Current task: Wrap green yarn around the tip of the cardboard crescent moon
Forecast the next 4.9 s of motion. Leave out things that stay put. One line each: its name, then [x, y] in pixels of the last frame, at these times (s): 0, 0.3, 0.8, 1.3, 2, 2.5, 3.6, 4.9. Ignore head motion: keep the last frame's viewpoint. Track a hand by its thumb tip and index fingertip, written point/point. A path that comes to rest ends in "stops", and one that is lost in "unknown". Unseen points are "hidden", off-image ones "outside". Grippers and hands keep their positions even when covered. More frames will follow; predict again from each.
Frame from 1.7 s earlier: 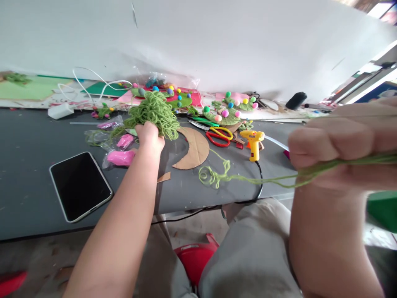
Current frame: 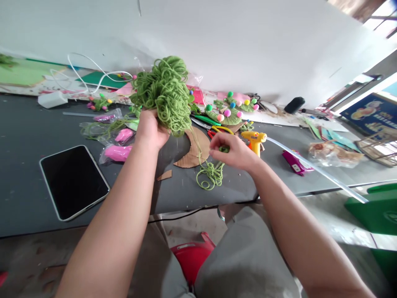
large green yarn bundle: [164, 93] [168, 95] [173, 97] [157, 93] [162, 94] [161, 95] [151, 90] [126, 84]
small green yarn bunch: [212, 170] [211, 166] [211, 166] [211, 166] [211, 166] [211, 166] [211, 166] [210, 160]
red and yellow scissors: [215, 131] [215, 131] [214, 134] [224, 135] [216, 145] [218, 145] [218, 135] [218, 133]
left hand: [166, 94]/[165, 86] [170, 95]/[169, 89] [174, 104]/[168, 98] [169, 103]/[155, 88] [173, 104]/[161, 89] [174, 97]/[161, 97] [172, 97]/[181, 100] [121, 82]/[134, 76]
right hand: [214, 151]/[219, 150] [220, 136]/[219, 133] [219, 140]/[221, 136] [222, 139]/[233, 136] [215, 148]/[227, 145] [219, 149]/[229, 145] [220, 140]/[224, 135] [216, 158]/[212, 152]

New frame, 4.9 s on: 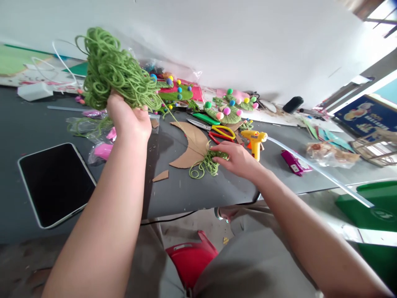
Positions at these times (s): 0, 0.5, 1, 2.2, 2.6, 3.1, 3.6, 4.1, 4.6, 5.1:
large green yarn bundle: [117, 74] [153, 96] [149, 108] stops
small green yarn bunch: [210, 161] [254, 131] [268, 147] [221, 154] [230, 150] [232, 148] [231, 152] stops
left hand: [112, 74]/[127, 68] [166, 107]/[147, 67] [184, 139]/[191, 136] [144, 98]/[143, 88] [211, 144]/[215, 136] [208, 125]/[207, 129] [106, 97]/[103, 96] [215, 141]/[216, 143] [157, 99]/[146, 70] [167, 92]/[173, 103]
right hand: [216, 159]/[211, 152] [254, 127]/[249, 121] [257, 129]/[252, 146] [219, 140]/[219, 145] [220, 137]/[218, 140] [223, 134]/[221, 136] [226, 143]/[225, 147] [221, 142]/[219, 144] [225, 142]/[225, 147] [224, 140]/[223, 146]

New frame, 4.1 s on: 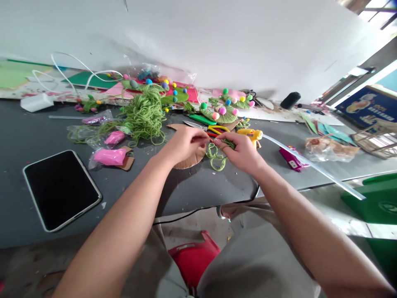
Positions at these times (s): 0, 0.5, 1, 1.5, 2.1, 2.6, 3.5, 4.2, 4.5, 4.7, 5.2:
small green yarn bunch: [220, 151] [222, 150] [221, 152] [228, 148] [224, 147] [229, 165] stops
left hand: [210, 141]/[211, 143] [150, 104]/[137, 76] [159, 96]/[166, 107] [188, 127]/[188, 135] [188, 132]/[188, 135] [190, 125]/[186, 138] [177, 108]/[181, 118] [169, 96]/[180, 113] [189, 102]/[201, 117] [194, 107]/[205, 118] [204, 114]/[204, 121]
right hand: [215, 141]/[214, 144] [220, 141]/[220, 146] [218, 140]/[218, 145] [221, 126]/[216, 133] [222, 150]/[220, 146] [227, 152]/[224, 147] [213, 132]/[219, 134] [216, 112]/[216, 132] [193, 140]/[195, 146] [202, 125]/[200, 131] [239, 98]/[236, 116]

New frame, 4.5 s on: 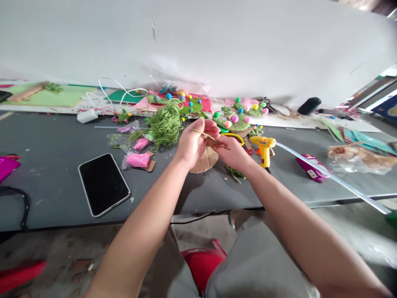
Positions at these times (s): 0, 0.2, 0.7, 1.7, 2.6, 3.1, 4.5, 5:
large green yarn bundle: [166, 124] [166, 124] [166, 124] [160, 123] [173, 125] [176, 126] [182, 129] [184, 126]
left hand: [205, 115]/[215, 127] [209, 119]/[218, 128] [218, 124]/[218, 130] [173, 119]/[174, 119] [177, 114]/[177, 116] [182, 116]/[181, 116] [197, 148]/[199, 136] [188, 135]/[192, 114]
right hand: [208, 147]/[209, 152] [216, 133]/[214, 138] [250, 109]/[247, 125] [245, 105]/[234, 128] [214, 122]/[221, 139] [207, 145]/[216, 157] [222, 118]/[214, 126] [211, 146]/[228, 153]

